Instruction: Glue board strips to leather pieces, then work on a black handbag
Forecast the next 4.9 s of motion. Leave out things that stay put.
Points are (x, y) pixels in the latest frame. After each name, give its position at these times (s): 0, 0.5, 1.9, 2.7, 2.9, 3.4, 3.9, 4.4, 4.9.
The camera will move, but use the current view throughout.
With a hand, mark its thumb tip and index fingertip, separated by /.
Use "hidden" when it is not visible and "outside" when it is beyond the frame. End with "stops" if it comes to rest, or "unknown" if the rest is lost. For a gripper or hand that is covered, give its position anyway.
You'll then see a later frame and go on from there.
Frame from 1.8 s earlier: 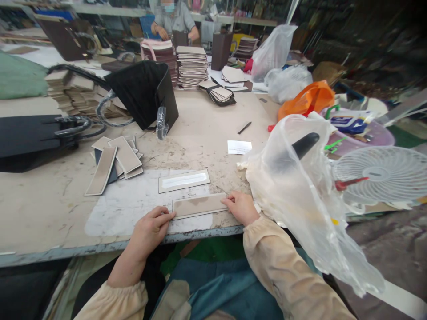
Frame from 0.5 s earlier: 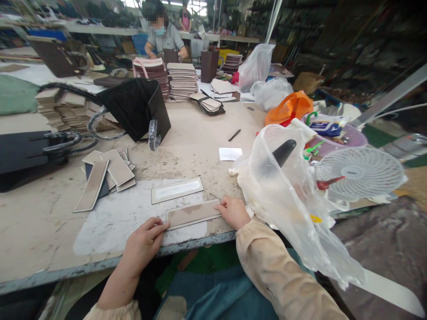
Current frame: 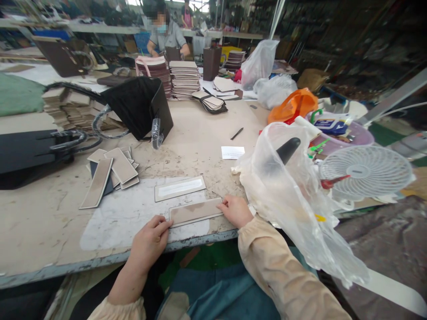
glue-stained tan board strip: (196, 212) (196, 211) (196, 211) (195, 210) (197, 208) (198, 213) (107, 174) (101, 177) (101, 177)
left hand: (168, 227)/(173, 223) (167, 227)/(171, 223) (191, 242)/(183, 215) (185, 227)/(185, 213) (180, 222)/(182, 206) (184, 226)/(174, 223) (85, 181)/(92, 191) (86, 254)/(100, 261) outside/(98, 300)
right hand: (219, 205)/(223, 207) (176, 240)/(181, 209) (205, 229)/(210, 205) (207, 226)/(212, 204) (207, 226)/(212, 204) (223, 216)/(222, 201) (218, 218)/(219, 205) (213, 221)/(216, 207) (214, 219)/(217, 206)

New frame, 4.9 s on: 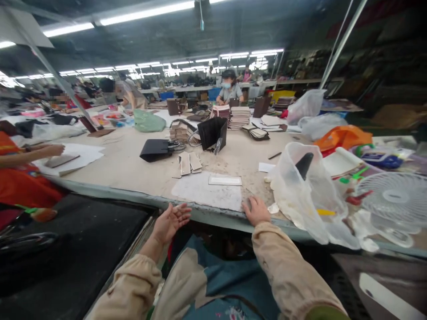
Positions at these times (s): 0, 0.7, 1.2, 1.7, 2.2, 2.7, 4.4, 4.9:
left hand: (175, 203)/(186, 205) (182, 187)/(182, 194) stops

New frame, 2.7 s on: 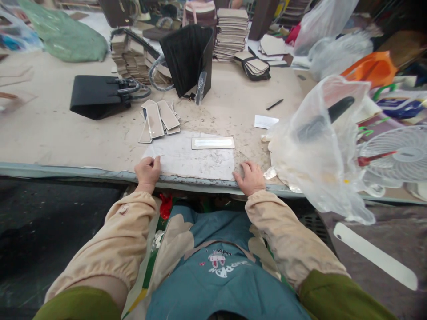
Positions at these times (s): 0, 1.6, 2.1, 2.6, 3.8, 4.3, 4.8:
plain tan board strip: hidden hidden (180, 67) (115, 31) (223, 145) (212, 140) (211, 141)

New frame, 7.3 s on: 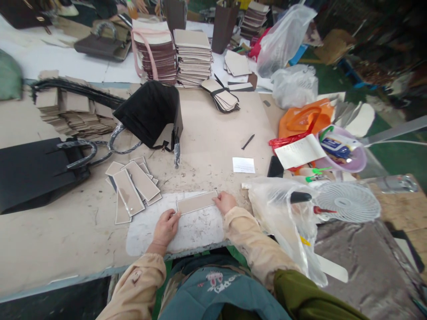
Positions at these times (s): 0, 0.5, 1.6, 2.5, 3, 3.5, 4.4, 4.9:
glue-stained tan board strip: (128, 191) (128, 191) (128, 191) (128, 191) (128, 191) (128, 191) (134, 193) (133, 215)
small white wiping rag: hidden (254, 224) hidden hidden hidden hidden (252, 230) (230, 222)
left hand: (177, 218)/(180, 214) (178, 218)/(181, 215) (198, 216)/(189, 199) (192, 219)/(186, 202) (130, 234)/(140, 228) (113, 199)/(108, 196) (127, 180)/(119, 178) (113, 223)/(111, 214)
right hand: (214, 198)/(218, 200) (178, 224)/(180, 203) (204, 208)/(208, 193) (204, 210)/(207, 195) (206, 207)/(207, 194) (209, 208)/(209, 196) (252, 228)/(249, 227) (235, 223)/(233, 217)

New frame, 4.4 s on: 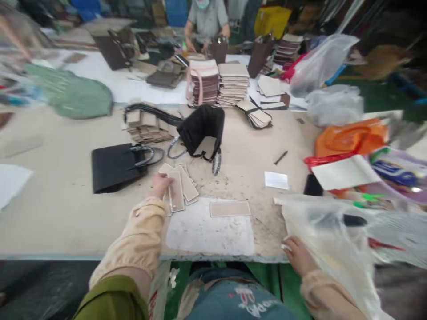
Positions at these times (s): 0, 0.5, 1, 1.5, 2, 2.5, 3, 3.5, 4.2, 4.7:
glue-stained tan board strip: (176, 191) (176, 210) (201, 233) (202, 227) stops
small white wiping rag: (286, 246) (266, 231) (228, 220) (212, 216) (216, 215) (214, 220) (210, 228) (213, 217) (213, 219) (216, 218)
left hand: (173, 179)/(167, 177) (163, 214)/(161, 206) (192, 247)/(188, 246) (198, 242)/(202, 232) stops
right hand: (283, 245)/(280, 244) (268, 234)/(265, 228) (232, 224)/(225, 220) (218, 221)/(210, 221) (221, 217)/(215, 216) (215, 224)/(211, 224) (212, 226)/(210, 226) (215, 222)/(208, 219) (217, 225)/(209, 221) (222, 223)/(215, 218)

